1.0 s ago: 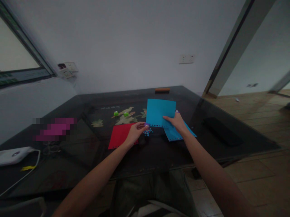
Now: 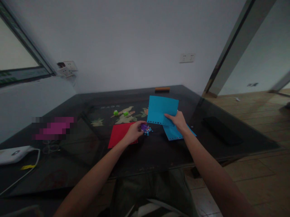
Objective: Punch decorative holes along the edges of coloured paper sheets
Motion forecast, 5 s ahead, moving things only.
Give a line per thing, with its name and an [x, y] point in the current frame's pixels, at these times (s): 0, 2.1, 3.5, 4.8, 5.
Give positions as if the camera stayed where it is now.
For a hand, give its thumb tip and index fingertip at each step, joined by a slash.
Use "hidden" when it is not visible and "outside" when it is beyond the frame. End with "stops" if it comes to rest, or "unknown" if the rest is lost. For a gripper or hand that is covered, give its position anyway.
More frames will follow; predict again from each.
blue paper sheet: [163, 110] [196, 106] [194, 107] [176, 119] [178, 120]
purple craft punch: [144, 127] [153, 106] hidden hidden hidden
left hand: [144, 132]/[148, 124] [157, 107]/[156, 109] unknown
right hand: [165, 114]/[167, 110] [196, 112]/[197, 110] [197, 112]/[195, 110] [186, 117]/[185, 115] [186, 118]/[186, 116]

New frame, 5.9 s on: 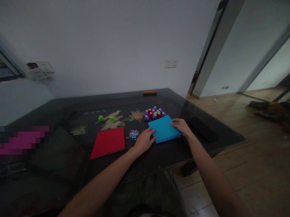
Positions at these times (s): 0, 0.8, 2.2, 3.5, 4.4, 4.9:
red paper sheet: [109, 142] [109, 142] [109, 142] [109, 142] [107, 140] [107, 135]
left hand: [156, 137]/[156, 131] [156, 138]/[156, 131] [156, 138]/[156, 131] [106, 131]/[106, 127] [110, 138]/[108, 129] [105, 126]/[104, 120]
right hand: [170, 125]/[170, 121] [173, 123]/[173, 121] [173, 124]/[171, 121] [119, 130]/[121, 125] [121, 128]/[119, 126] [122, 122]/[121, 121]

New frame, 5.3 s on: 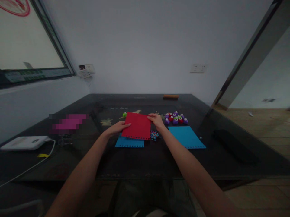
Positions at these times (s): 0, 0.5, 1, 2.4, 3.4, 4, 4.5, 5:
red paper sheet: [137, 126] [143, 127] [133, 112] [122, 107] [151, 113] stops
green craft punch: hidden hidden hidden [138, 115] [164, 126] stops
left hand: [131, 124]/[133, 127] [136, 133]/[134, 136] [131, 121]/[129, 125] [125, 115]/[126, 117] [152, 123]/[151, 124] [151, 123]/[151, 125] [152, 124]/[152, 125] [152, 125]/[152, 127]
right hand: [147, 117]/[147, 116] [150, 114]/[149, 114] [148, 115]/[146, 118] [138, 121]/[138, 118] [164, 128]/[162, 124] [162, 128]/[160, 127] stops

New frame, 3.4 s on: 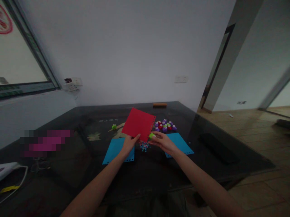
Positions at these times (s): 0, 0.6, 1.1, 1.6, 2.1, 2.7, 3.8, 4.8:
right hand: [152, 138]/[151, 134] [151, 139]/[150, 137] [151, 139]/[150, 137] [150, 140]/[149, 137] [148, 143]/[147, 138] [147, 144]/[147, 139] stops

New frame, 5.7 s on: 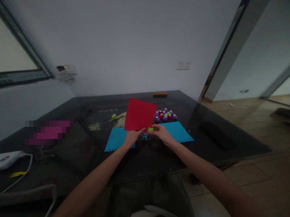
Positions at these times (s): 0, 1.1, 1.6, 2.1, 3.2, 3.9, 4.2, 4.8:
red paper sheet: [140, 115] [141, 115] [140, 115] [140, 115] hidden [134, 113] stops
right hand: [148, 132]/[148, 129] [148, 132]/[148, 129] [148, 132]/[149, 129] [148, 132]/[148, 128] [153, 122]/[148, 128] [149, 129]/[148, 131] [149, 130]/[148, 127] [151, 131]/[150, 124]

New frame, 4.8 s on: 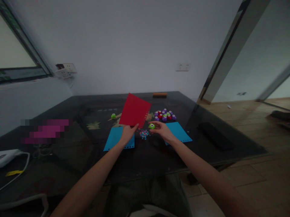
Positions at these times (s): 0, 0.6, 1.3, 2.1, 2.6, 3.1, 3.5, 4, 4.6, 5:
red paper sheet: [135, 111] [135, 111] [136, 113] [138, 114] [138, 114] [142, 113] [149, 118] [158, 123] [160, 124] [164, 123]
green craft punch: [152, 127] [152, 125] [171, 103] [170, 110] [167, 110] [167, 110] [167, 110] hidden hidden hidden
left hand: [138, 124]/[139, 128] [138, 124]/[139, 129] [139, 125]/[139, 127] [140, 127]/[140, 128] [140, 127]/[141, 128] [140, 126]/[141, 127] [144, 128]/[145, 126] [149, 135]/[148, 132] [147, 129]/[147, 131] [152, 127]/[151, 127]
right hand: [150, 131]/[149, 123] [150, 129]/[148, 123] [170, 105]/[170, 102] [171, 109]/[170, 109] [168, 110]/[166, 109] [171, 107]/[169, 106] [168, 120]/[166, 118] [167, 123]/[166, 121] [169, 122]/[168, 121] [174, 119]/[175, 117]

